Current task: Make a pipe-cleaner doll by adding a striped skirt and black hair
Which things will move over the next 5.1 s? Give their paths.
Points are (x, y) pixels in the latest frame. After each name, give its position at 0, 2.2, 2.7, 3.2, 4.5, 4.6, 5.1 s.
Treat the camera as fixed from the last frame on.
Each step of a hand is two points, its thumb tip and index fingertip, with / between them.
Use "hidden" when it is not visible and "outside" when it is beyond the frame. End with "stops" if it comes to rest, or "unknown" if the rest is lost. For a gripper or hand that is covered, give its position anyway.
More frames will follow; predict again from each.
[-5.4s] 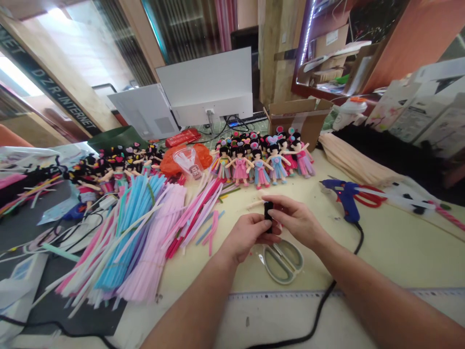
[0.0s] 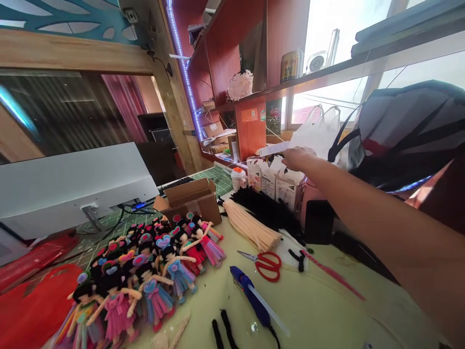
short black pipe-cleaner piece: (217, 334) (217, 334) (217, 334) (217, 334) hidden hidden outside
long black pipe cleaner: hidden hidden (253, 187) (237, 178) outside outside outside
right hand: (281, 162)/(284, 159) (253, 202)/(255, 204) (257, 179)/(259, 181) (274, 155)/(282, 159) outside outside (218, 336)/(224, 337)

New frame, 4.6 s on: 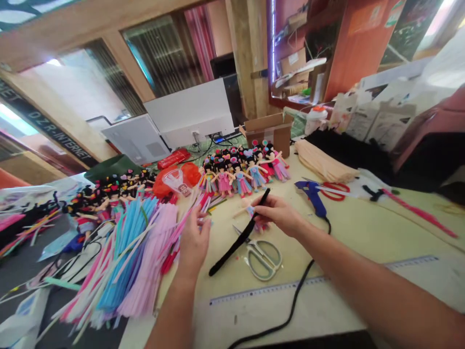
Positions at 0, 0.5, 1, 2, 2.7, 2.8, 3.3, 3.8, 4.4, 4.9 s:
short black pipe-cleaner piece: hidden (285, 216) (267, 202) (260, 205) (262, 209) stops
long black pipe cleaner: (238, 241) (242, 244) (242, 245) (249, 257) (249, 259) (249, 259) (249, 261) (249, 263) (256, 262) (257, 263)
left hand: (212, 218)/(205, 206) (250, 217)/(248, 220) (253, 218)/(251, 218) (259, 221)/(258, 226) (262, 222)/(259, 229) (262, 223)/(259, 229) (263, 223)/(261, 229) (263, 225)/(262, 230) (263, 222)/(269, 228) (265, 223)/(269, 229)
right hand: (252, 211)/(253, 207) (281, 204)/(284, 207) (263, 203)/(268, 208) (259, 211)/(256, 190) (261, 201)/(255, 196) stops

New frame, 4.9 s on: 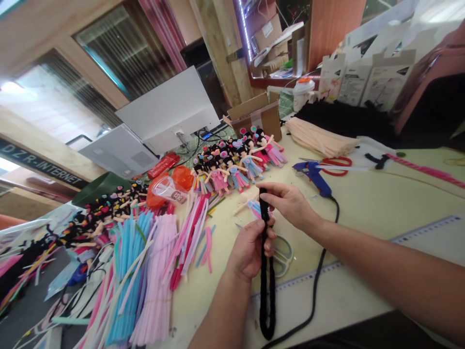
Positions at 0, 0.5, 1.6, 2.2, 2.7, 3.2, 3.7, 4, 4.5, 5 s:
short black pipe-cleaner piece: (264, 202) (265, 202) (264, 203) (264, 202) (276, 190) (275, 196) stops
long black pipe cleaner: (267, 265) (267, 265) (269, 265) (268, 266) (264, 267) (257, 267) (252, 264) (240, 259) (233, 265) (233, 266)
pale gray-handled scissors: (280, 254) (280, 254) (280, 254) (280, 254) (280, 254) (280, 254) (280, 254) (280, 254) (289, 260) (308, 241)
left hand: (268, 220)/(274, 223) (269, 219)/(273, 224) (268, 220)/(271, 225) (268, 220)/(271, 225) (262, 218)/(266, 222) (254, 218)/(259, 220) (245, 217)/(249, 216) (234, 215)/(239, 215) (226, 216)/(231, 215) (230, 217)/(235, 219)
right hand: (262, 196)/(253, 188) (261, 197)/(253, 189) (261, 196)/(253, 188) (261, 196)/(253, 188) (271, 182)/(265, 174) (303, 195)/(319, 203) unknown

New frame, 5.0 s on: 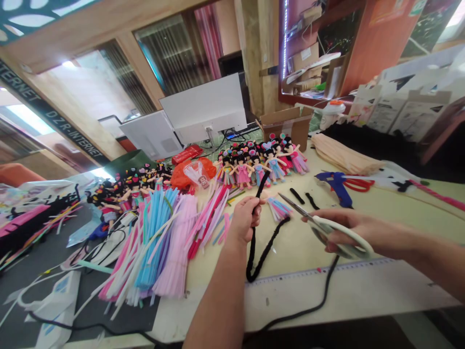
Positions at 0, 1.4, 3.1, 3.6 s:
long black pipe cleaner: (256, 241) (262, 246) (263, 251) (262, 254)
pale gray-handled scissors: (331, 232) (307, 225) (341, 251) (346, 254)
left hand: (260, 199)/(263, 203) (278, 208)/(282, 213) (270, 201)/(270, 206) (273, 203)/(274, 208)
right hand: (323, 239)/(303, 223) (294, 238)/(283, 223) (341, 247)/(336, 247) (296, 208)/(299, 209)

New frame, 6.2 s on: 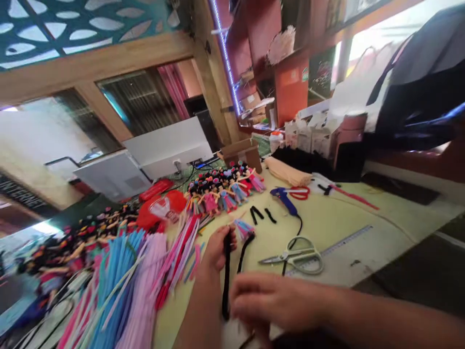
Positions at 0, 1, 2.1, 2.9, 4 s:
long black pipe cleaner: (230, 273) (233, 259) (240, 257) (229, 248) (233, 246)
left hand: (233, 227)/(234, 232) (215, 218)/(219, 220) (231, 226)/(232, 224) (230, 224)/(235, 228) (238, 228)/(243, 234)

